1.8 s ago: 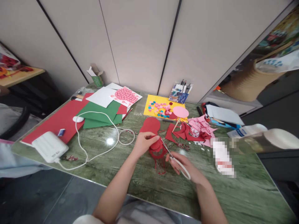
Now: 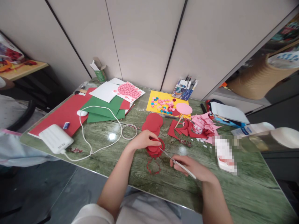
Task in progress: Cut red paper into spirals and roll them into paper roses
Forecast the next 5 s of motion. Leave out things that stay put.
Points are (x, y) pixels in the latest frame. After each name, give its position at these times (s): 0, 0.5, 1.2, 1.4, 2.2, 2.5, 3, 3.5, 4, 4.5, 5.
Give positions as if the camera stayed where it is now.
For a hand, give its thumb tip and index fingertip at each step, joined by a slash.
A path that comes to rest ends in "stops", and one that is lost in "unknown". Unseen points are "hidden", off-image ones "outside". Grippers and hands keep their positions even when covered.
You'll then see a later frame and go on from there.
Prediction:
white-handled scissors: (175, 161) (175, 161) (175, 152) (172, 150) (175, 150) (176, 151) (175, 150) (175, 150) (175, 150) (175, 150) (176, 152)
red paper circle with spiral strip: (154, 147) (154, 148) (161, 138) (161, 135) (164, 136) (165, 138) (165, 138) (165, 137) (164, 137) (162, 137) (161, 139)
left hand: (161, 144)/(158, 147) (162, 144)/(158, 147) (163, 131)/(163, 132) (163, 132)/(162, 128) (163, 133)/(163, 128) (165, 135)/(165, 131) (166, 135)/(165, 131) (165, 134)/(165, 129) stops
right hand: (173, 166)/(173, 169) (173, 166)/(173, 169) (176, 155)/(168, 155) (174, 153)/(166, 153) (175, 152)/(167, 153) (176, 151)/(169, 152) (175, 150)/(169, 151) (174, 149)/(169, 151) (174, 150)/(169, 152) (174, 152)/(170, 154) (176, 155)/(172, 158)

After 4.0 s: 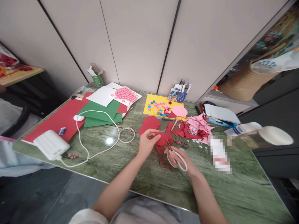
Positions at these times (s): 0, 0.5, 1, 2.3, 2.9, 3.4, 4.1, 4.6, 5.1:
white-handled scissors: (171, 151) (171, 152) (172, 153) (174, 156) (173, 157) (174, 159) (173, 154) (172, 151) (172, 151)
red paper circle with spiral strip: (161, 139) (159, 139) (157, 141) (156, 141) (155, 144) (154, 146) (158, 141) (162, 140) (163, 140)
left hand: (161, 136)/(159, 132) (159, 135)/(159, 131) (159, 136)/(160, 133) (157, 136)/(158, 134) (158, 138)/(159, 136) (158, 140)/(159, 139) (159, 136)/(158, 133) (160, 135)/(159, 133) (162, 136)/(160, 135)
right hand: (171, 151)/(166, 154) (171, 153)/(166, 156) (172, 157)/(169, 160) (172, 159)/(170, 161) (171, 160)/(170, 162) (172, 162)/(169, 165) (174, 158)/(168, 158) (175, 154)/(165, 156) (172, 152)/(165, 153)

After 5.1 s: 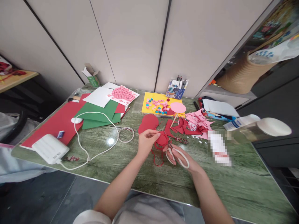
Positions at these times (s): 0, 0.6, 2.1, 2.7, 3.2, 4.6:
white-handled scissors: (171, 149) (171, 149) (172, 147) (173, 148) (173, 150) (176, 157)
red paper circle with spiral strip: (162, 138) (161, 138) (160, 135) (160, 137) (158, 138) (156, 144)
left hand: (160, 134)/(159, 133) (160, 133)/(158, 131) (157, 133)/(157, 129) (158, 134)/(159, 129) (157, 135)/(159, 130) (156, 140)/(161, 139)
right hand: (171, 150)/(165, 151) (171, 149)/(166, 151) (170, 149)/(167, 150) (172, 150)/(167, 151) (172, 153)/(169, 156) (174, 160)/(173, 164)

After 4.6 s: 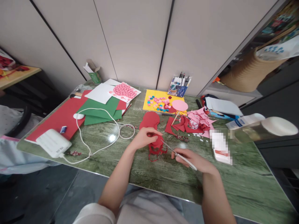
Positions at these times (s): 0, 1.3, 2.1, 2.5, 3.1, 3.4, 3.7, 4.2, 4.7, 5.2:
white-handled scissors: (176, 154) (171, 145) (171, 146) (171, 145) (171, 145) (171, 145) (172, 145) (172, 145) (173, 147) (174, 147)
red paper circle with spiral strip: (156, 141) (161, 135) (160, 134) (160, 133) (162, 132) (162, 132) (162, 132) (159, 132) stops
left hand: (156, 137)/(162, 135) (160, 132)/(160, 128) (159, 131)/(159, 127) (159, 130)/(159, 126) (162, 132)/(160, 125) (162, 132)/(160, 125) (161, 132)/(160, 125) (159, 131)/(160, 125) (158, 133)/(160, 127) (157, 131)/(159, 125)
right hand: (174, 157)/(173, 160) (174, 147)/(165, 148) (172, 146)/(165, 148) (170, 146)/(165, 148) (170, 144)/(165, 146) (170, 144)/(164, 145) (170, 145)/(165, 146) (170, 147)/(167, 149) (172, 150)/(169, 152) (172, 151)/(169, 153)

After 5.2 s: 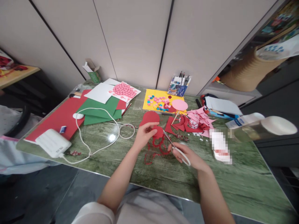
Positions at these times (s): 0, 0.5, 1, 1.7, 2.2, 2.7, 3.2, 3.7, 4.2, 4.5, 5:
red paper circle with spiral strip: (158, 132) (159, 133) (158, 134) (157, 137) (156, 139) (156, 140) (159, 134) (159, 132) (160, 133) (158, 131) (161, 133)
left hand: (157, 131)/(159, 124) (159, 132)/(160, 127) (159, 132)/(160, 127) (158, 135)/(160, 131) (158, 136)/(161, 133) (158, 137)/(162, 134) (160, 132)/(160, 127) (159, 131)/(159, 126) (160, 131)/(160, 127) (157, 129)/(157, 125) (160, 131)/(160, 127)
right hand: (172, 150)/(169, 152) (172, 149)/(167, 149) (172, 149)/(168, 152) (173, 153)/(170, 156) (173, 155)/(171, 158) (173, 156)/(171, 158) (175, 149)/(165, 151) (173, 148)/(166, 151) (173, 146)/(165, 149) (172, 147)/(165, 151) (172, 146)/(165, 147)

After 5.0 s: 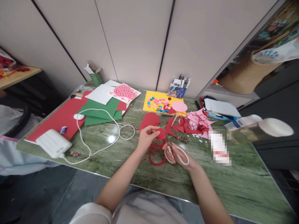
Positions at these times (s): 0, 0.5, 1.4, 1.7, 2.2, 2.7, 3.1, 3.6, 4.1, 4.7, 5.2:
white-handled scissors: (169, 146) (169, 145) (170, 146) (171, 147) (172, 150) (173, 149) (173, 149) (173, 149) (173, 150) (174, 153) (174, 153)
red paper circle with spiral strip: (161, 134) (161, 134) (159, 133) (158, 134) (155, 138) (157, 133) (157, 134) (157, 136) (156, 137) (156, 141) (156, 141)
left hand: (160, 132)/(160, 128) (160, 132)/(160, 128) (159, 131)/(160, 127) (158, 132)/(159, 127) (157, 136)/(160, 132) (157, 131)/(159, 126) (158, 133)/(159, 128) (158, 134)/(160, 129) (158, 135)/(161, 131) (158, 138)/(161, 135) (158, 138)/(161, 135)
right hand: (172, 146)/(165, 148) (170, 145)/(164, 148) (170, 147)/(166, 150) (170, 149)/(167, 152) (172, 154)/(169, 158) (172, 151)/(169, 154) (171, 151)/(169, 153) (171, 151)/(168, 154) (172, 153)/(169, 156) (173, 156)/(170, 159) (173, 156)/(170, 159)

